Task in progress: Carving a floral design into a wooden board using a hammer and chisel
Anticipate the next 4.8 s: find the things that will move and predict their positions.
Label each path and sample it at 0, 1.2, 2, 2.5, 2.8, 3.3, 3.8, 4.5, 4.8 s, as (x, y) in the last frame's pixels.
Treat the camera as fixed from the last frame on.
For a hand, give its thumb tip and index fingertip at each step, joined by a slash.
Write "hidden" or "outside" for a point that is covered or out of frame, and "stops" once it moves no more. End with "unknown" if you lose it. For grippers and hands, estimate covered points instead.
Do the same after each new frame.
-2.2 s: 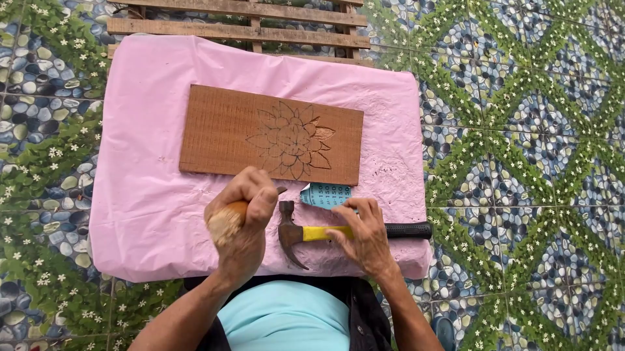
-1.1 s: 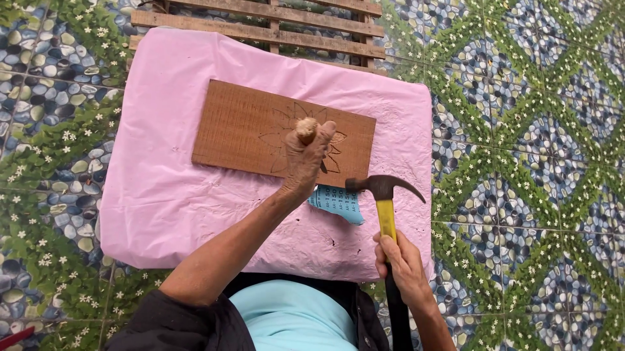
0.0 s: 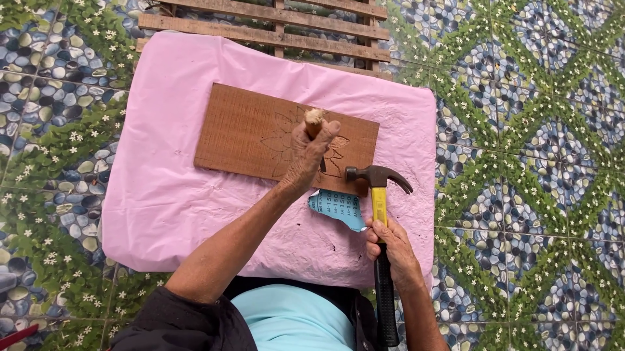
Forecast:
claw hammer with yellow and black handle: (381, 237) (382, 233) (461, 216) (466, 197) (428, 201) (453, 210) (444, 216) (440, 195) (529, 201)
wooden-handled chisel: (316, 137) (328, 165) (337, 162) (335, 158) (335, 158) (329, 150) (333, 153) (338, 156) (341, 155)
left hand: (340, 120)/(330, 128) (359, 167)/(346, 168) (362, 167)/(345, 167) (359, 161)/(342, 164) (359, 163)/(347, 167) (355, 148)/(339, 155) (358, 152)/(342, 159) (363, 158)/(354, 157) (365, 154)/(347, 160)
right hand: (376, 219)/(368, 222) (375, 219)/(369, 222) (449, 232)/(437, 226) (451, 211)/(449, 217) (415, 210)/(428, 200) (439, 220)/(441, 225) (433, 224)/(436, 232) (429, 205)/(436, 195) (502, 209)/(486, 220)

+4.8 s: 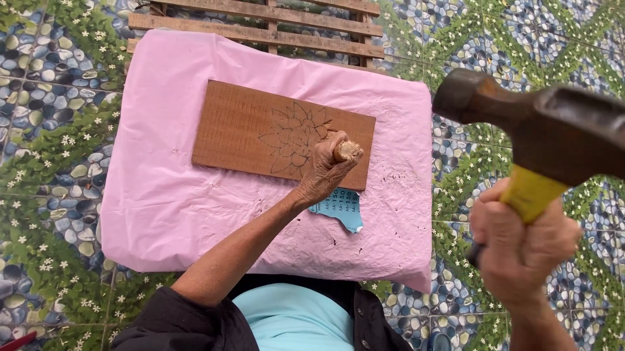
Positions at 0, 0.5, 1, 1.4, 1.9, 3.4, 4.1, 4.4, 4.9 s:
claw hammer with yellow and black handle: (525, 195) (462, 193) (452, 201) (521, 198) (535, 175) (453, 204) (441, 201) (541, 201) (465, 197)
wooden-handled chisel: (338, 153) (326, 146) (327, 149) (336, 152) (341, 151) (333, 155) (340, 157) (350, 158) (340, 150)
left hand: (362, 152)/(344, 158) (350, 139)/(335, 149) (352, 142)/(336, 151) (360, 152)/(342, 154) (362, 150)/(344, 154) (357, 153)/(336, 159) (366, 161)/(355, 155) (369, 162)/(355, 159) (364, 152)/(343, 155)
right hand: (499, 203)/(483, 214) (448, 204)/(447, 210) (441, 211)/(441, 215) (499, 204)/(484, 216) (509, 189)/(496, 209) (441, 217)/(439, 220) (428, 210)/(438, 217) (517, 211)/(497, 214) (454, 208)/(460, 214)

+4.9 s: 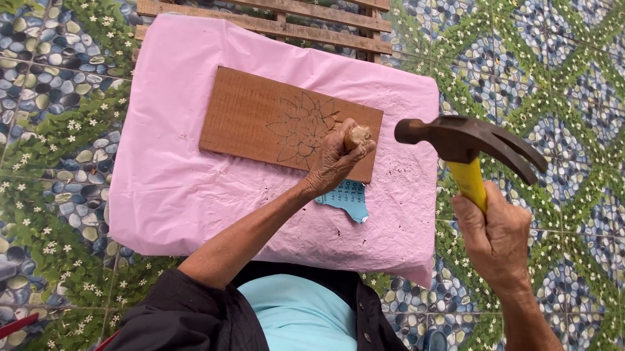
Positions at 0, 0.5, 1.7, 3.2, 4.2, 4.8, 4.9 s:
claw hammer with yellow and black handle: (473, 190) (466, 198) (470, 173) (489, 186) (463, 197) (459, 200) (457, 200)
left hand: (373, 143)/(352, 146) (370, 143)/(350, 145) (370, 141)/(352, 144) (379, 151)/(358, 151) (380, 151)/(364, 152) (378, 149)/(353, 152) (379, 150)/(353, 153)
right hand: (462, 201)/(466, 207) (453, 206)/(460, 215) (454, 182)/(462, 190) (477, 196)/(477, 203) (450, 204)/(453, 212) (446, 209)/(452, 218) (446, 208)/(452, 217)

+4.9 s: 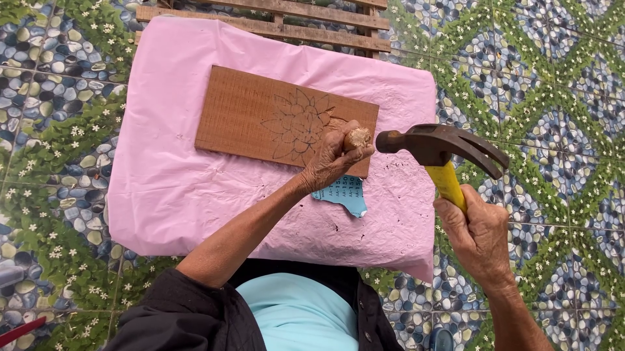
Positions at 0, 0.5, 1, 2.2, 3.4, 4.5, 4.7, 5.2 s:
claw hammer with yellow and black handle: (452, 196) (449, 187) (512, 177) (448, 194) (478, 182) (461, 188) (473, 185) (475, 181)
left hand: (372, 147)/(346, 150) (374, 148)/(365, 145) (375, 145)/(355, 144) (370, 137)/(354, 139) (371, 136)/(349, 140) (376, 137)/(362, 139) (382, 142)/(358, 144) (381, 141)/(365, 140)
right hand: (440, 204)/(447, 213) (436, 196)/(442, 193) (481, 184)/(474, 193) (439, 195)/(440, 215) (464, 193)/(465, 199) (448, 196)/(452, 205) (460, 192)/(466, 203) (457, 182)/(472, 184)

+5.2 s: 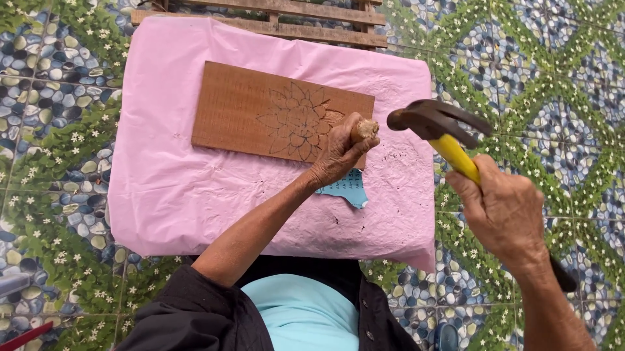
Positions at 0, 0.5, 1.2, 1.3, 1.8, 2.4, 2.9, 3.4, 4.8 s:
claw hammer with yellow and black handle: (474, 175) (450, 199) (413, 206) (408, 207) (376, 208) (370, 208) stops
wooden-handled chisel: (354, 135) (330, 119) (311, 110) (311, 109) (287, 103) (301, 104) (307, 99) (301, 95) (285, 101)
left hand: (378, 138)/(362, 137) (337, 109)/(342, 117) (334, 106)/(330, 106) (335, 102)/(329, 102) (293, 88)/(293, 83) (312, 92)/(310, 84) (315, 88)/(315, 71) (300, 80)/(306, 66) (285, 85)/(286, 79)
right hand: (455, 177)/(471, 179) (445, 195)/(434, 210) (415, 191)/(401, 199) (412, 193)/(397, 199) (374, 190)/(363, 193) (368, 189)/(358, 191) stops

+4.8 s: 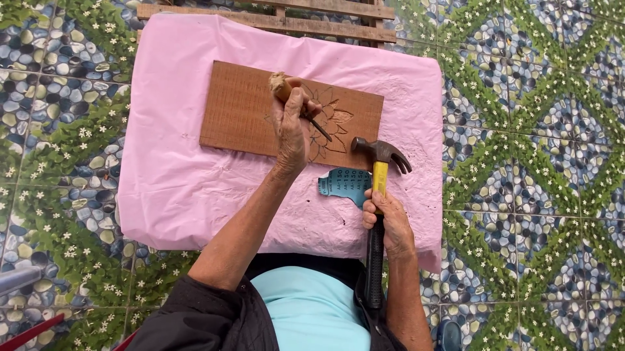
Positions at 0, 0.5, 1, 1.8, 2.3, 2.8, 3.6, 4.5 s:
wooden-handled chisel: (297, 104) (308, 114) (316, 113) (321, 114) (297, 103) (295, 105) (311, 126) (337, 185)
left hand: (297, 87)/(298, 81) (320, 97)/(314, 96) (333, 105)/(326, 97) (347, 103)/(331, 97) (297, 79)/(293, 83) (289, 81)/(288, 86) (331, 115)/(315, 115) (350, 190)/(344, 184)

